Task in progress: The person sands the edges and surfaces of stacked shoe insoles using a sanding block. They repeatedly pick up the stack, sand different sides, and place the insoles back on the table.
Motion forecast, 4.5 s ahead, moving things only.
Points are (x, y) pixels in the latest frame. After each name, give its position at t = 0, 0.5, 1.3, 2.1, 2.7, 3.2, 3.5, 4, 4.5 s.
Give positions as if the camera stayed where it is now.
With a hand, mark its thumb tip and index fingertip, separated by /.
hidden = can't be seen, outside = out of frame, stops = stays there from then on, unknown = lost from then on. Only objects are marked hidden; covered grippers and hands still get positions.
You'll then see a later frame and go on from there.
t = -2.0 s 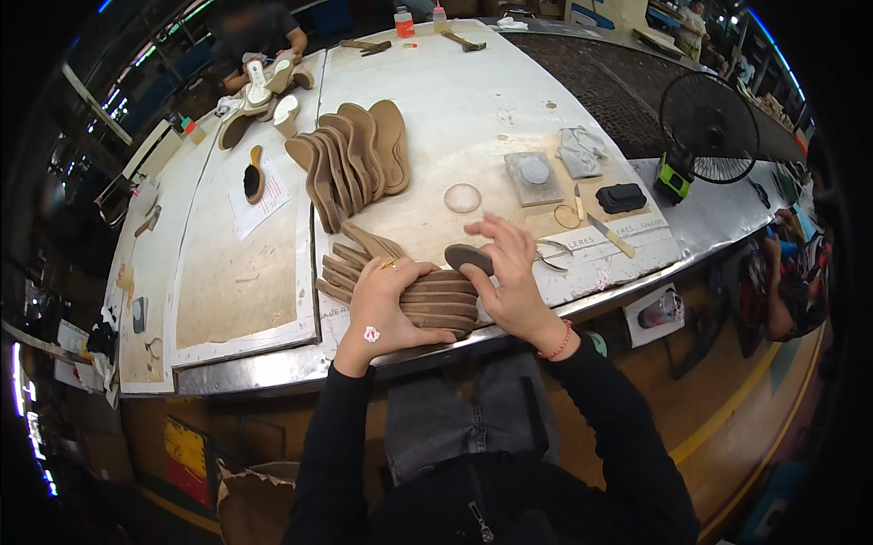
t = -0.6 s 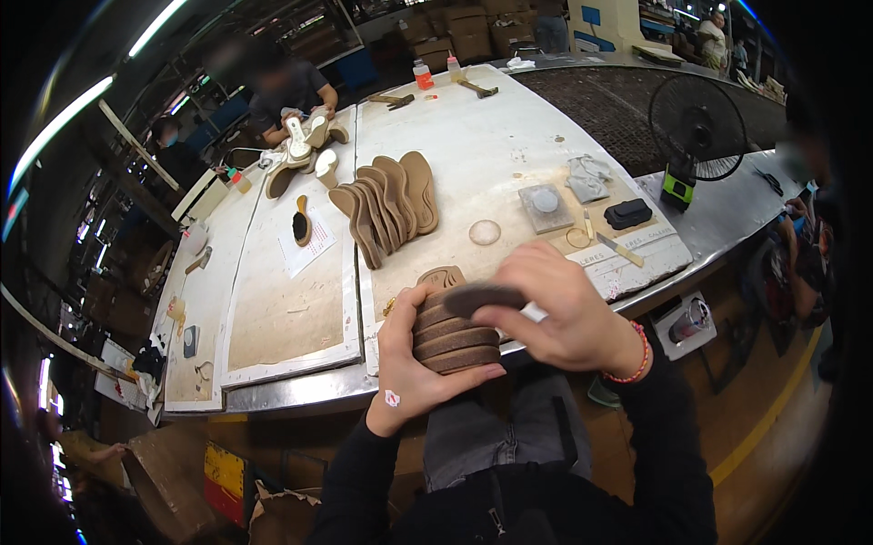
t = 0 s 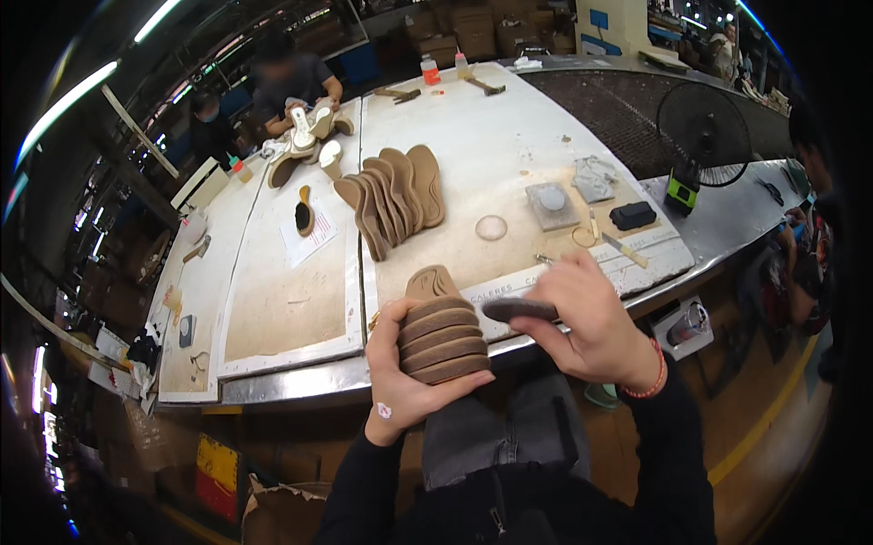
round dark grey sanding pad: (520, 311) (477, 338) (446, 331) (459, 334) (410, 339) (407, 338) (436, 341) (400, 339) (412, 342)
stack of brown insoles: (441, 331) (407, 332) (408, 342) (379, 339) (372, 349) stops
left hand: (482, 372)/(417, 299) (452, 373)/(381, 308) (450, 387)/(378, 312) (396, 376)/(337, 309) (391, 384)/(333, 316) (402, 397)/(334, 323) (380, 394)/(323, 323) (398, 404)/(336, 327) (390, 397)/(328, 325)
right hand: (511, 336)/(527, 321) (475, 348)/(486, 339) (438, 344)/(448, 324) (452, 339)/(455, 327) (407, 349)/(413, 334) (396, 353)/(403, 341) (416, 360)/(420, 344) (394, 354)/(401, 341) (404, 354)/(410, 340)

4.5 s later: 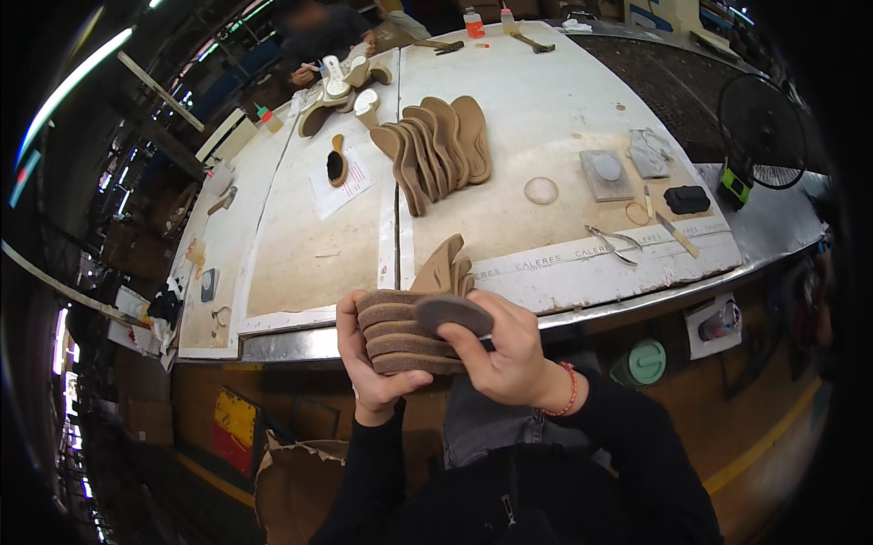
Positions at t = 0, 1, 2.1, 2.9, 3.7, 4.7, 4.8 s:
round dark grey sanding pad: (454, 316) (460, 312) (461, 308) (476, 327) (473, 314) (578, 252) (554, 263)
stack of brown insoles: (409, 324) (414, 327) (403, 320) (422, 317) (425, 320) (460, 286) (457, 277)
left hand: (425, 376)/(359, 289) (428, 378)/(365, 290) (419, 367)/(359, 281) (450, 375)/(386, 283) (466, 375)/(400, 283) (363, 303)/(391, 253) (363, 282)/(391, 237)
right hand: (445, 329)/(452, 314) (452, 318)/(463, 307) (447, 324)/(458, 313) (457, 339)/(465, 322) (460, 329)/(465, 311) (568, 264)/(561, 250) (555, 272)/(543, 252)

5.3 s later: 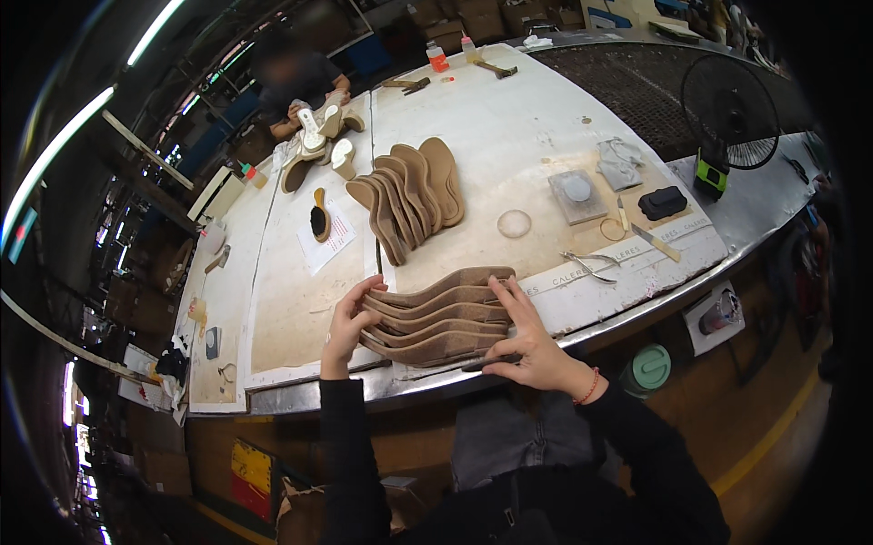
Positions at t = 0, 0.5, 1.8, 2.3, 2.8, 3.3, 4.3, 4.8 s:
round dark grey sanding pad: (491, 364) (532, 280) (397, 242) (380, 248) (499, 169) (470, 276) (453, 317) (478, 321)
stack of brown insoles: (438, 319) (443, 312) (465, 316) (451, 328) (474, 281) (473, 288) (458, 300) (471, 304)
left hand: (380, 315)/(382, 278) (461, 353)/(463, 265) (461, 281)/(417, 221) (439, 270)/(397, 230) (517, 296)/(462, 236) (510, 303)/(463, 247) (504, 339)/(452, 271) (521, 345)/(465, 275)
right hand: (486, 375)/(493, 362) (526, 289)/(513, 283) (411, 243)/(402, 210) (387, 250)/(392, 208) (500, 170)/(485, 165) (481, 303)/(483, 279) (481, 335)/(466, 319) (505, 338)/(492, 324)

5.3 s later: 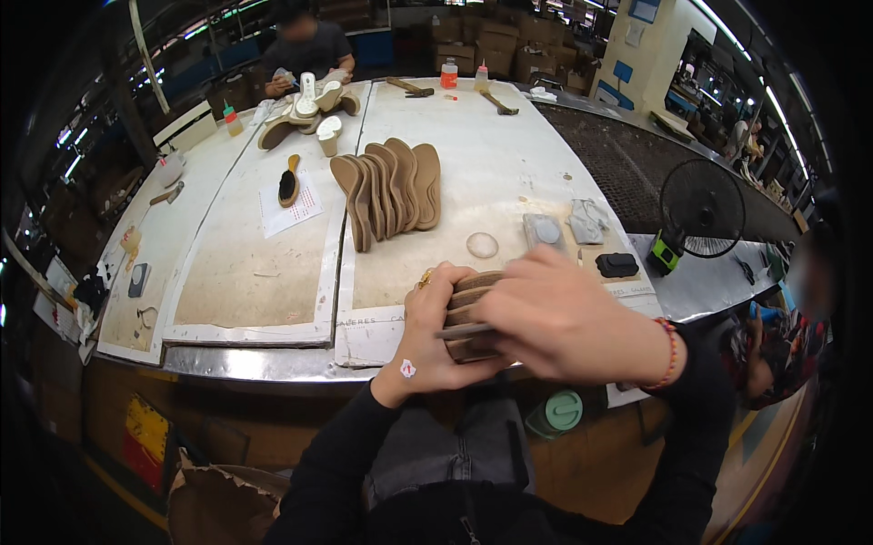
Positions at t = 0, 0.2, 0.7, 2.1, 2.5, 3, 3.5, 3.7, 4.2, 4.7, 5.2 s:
round dark grey sanding pad: (468, 331) (486, 308) (489, 303) (514, 298) (488, 310) (538, 292) (515, 301) (503, 290) (508, 290) (528, 284) (514, 299)
stack of brown insoles: (471, 313) (461, 307) (444, 302) (449, 308) (473, 346) (469, 339) (405, 330) (380, 333) (340, 366) (190, 485) hidden
left hand: (502, 357)/(475, 279) (496, 352)/(464, 275) (483, 345)/(446, 270) (485, 357)/(453, 270) (500, 384)/(488, 300) (499, 382)/(484, 298) (427, 378)/(390, 276) (384, 376)/(346, 275) (330, 409)/(276, 340) (205, 491)/(149, 455) (305, 526)/(302, 531)
right hand: (499, 340)/(493, 318) (508, 329)/(506, 312) (493, 319)/(495, 306) (523, 321)/(533, 308) (503, 319)/(511, 300) (530, 313)/(541, 299) (512, 308)/(516, 303) (502, 293)/(502, 287) (505, 293)/(503, 288) (525, 287)/(520, 282) (511, 302)/(508, 295)

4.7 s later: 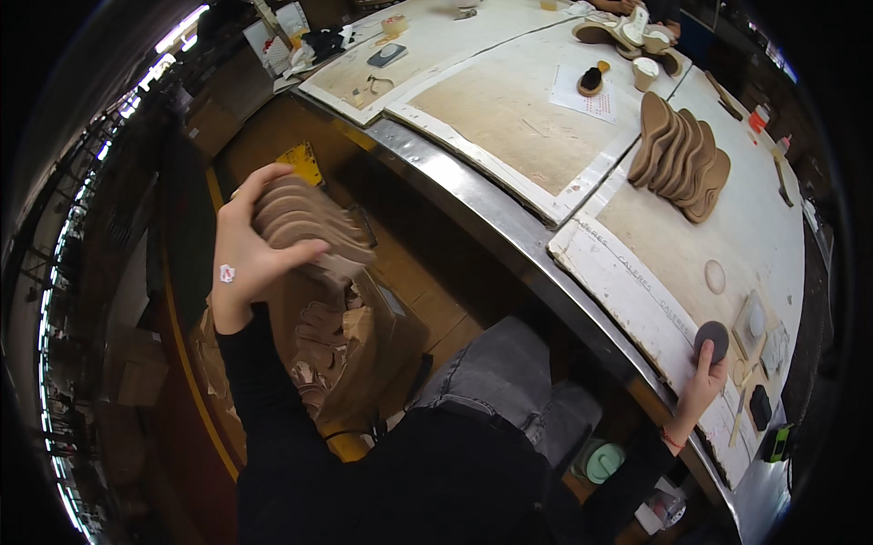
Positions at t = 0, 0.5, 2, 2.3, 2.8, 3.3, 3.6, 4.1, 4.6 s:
round dark grey sanding pad: (711, 342) (695, 342) (676, 328) (678, 331) (677, 329) (676, 329) (690, 327) (750, 257) (728, 264)
stack of brown insoles: (679, 158) (679, 158) (679, 158) (680, 154) (668, 134) (665, 138) (676, 201) (731, 244) (695, 242)
left hand: (322, 245)/(294, 175) (352, 345)/(344, 346) (701, 181)/(668, 108) (706, 212)/(709, 144) (683, 168)/(654, 99) (678, 171)/(658, 101) (677, 237)/(692, 161) (687, 303)/(700, 148) (655, 296)/(651, 156)
right hand: (708, 343)/(706, 335) (693, 341)/(694, 334) (673, 328)/(677, 335) (674, 331)/(678, 338) (673, 328)/(677, 337) (674, 327)/(677, 334) (689, 322)/(689, 323) (746, 261)/(739, 237) (724, 264)/(717, 243)

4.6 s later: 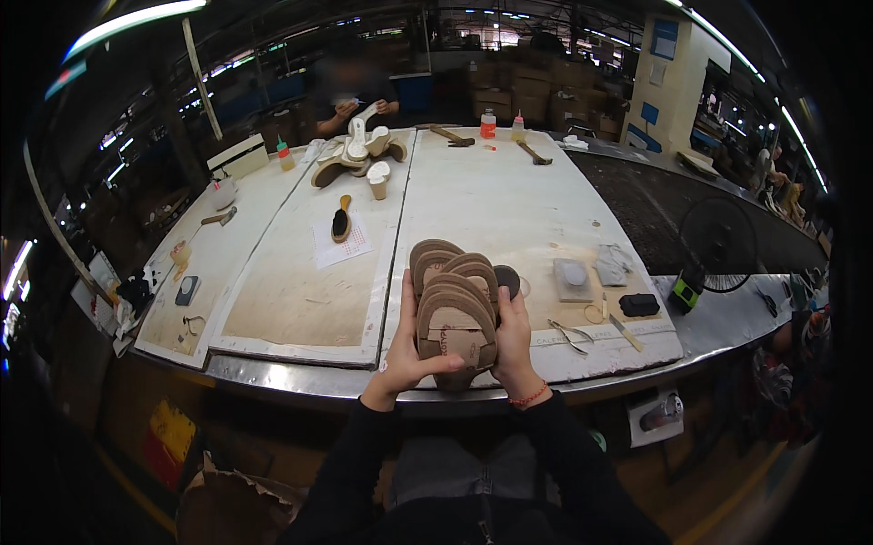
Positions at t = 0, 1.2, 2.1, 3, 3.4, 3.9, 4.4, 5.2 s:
round dark grey sanding pad: (505, 282) hidden hidden (503, 326) (503, 326) (503, 326) (503, 326) (524, 331)
stack of brown insoles: (454, 309) (453, 315) (434, 285) (425, 304) (438, 320) (459, 346) (480, 364) (440, 333)
small stack of two brown insoles: hidden hidden (466, 324) (494, 228) (463, 237) stops
left hand: (461, 359)/(399, 270) (448, 371)/(436, 292) (418, 269)/(404, 241) (414, 311)/(392, 260) (439, 348)/(398, 275) (473, 393)/(421, 299) (501, 408)/(462, 324) (489, 381)/(500, 317)
right hand: (502, 286)/(489, 276) (478, 296)/(475, 270) (490, 289)/(475, 276) (508, 198)/(508, 189) (481, 257)/(478, 252) (509, 349)/(490, 300) (519, 337)/(523, 314) (521, 337)/(529, 323)

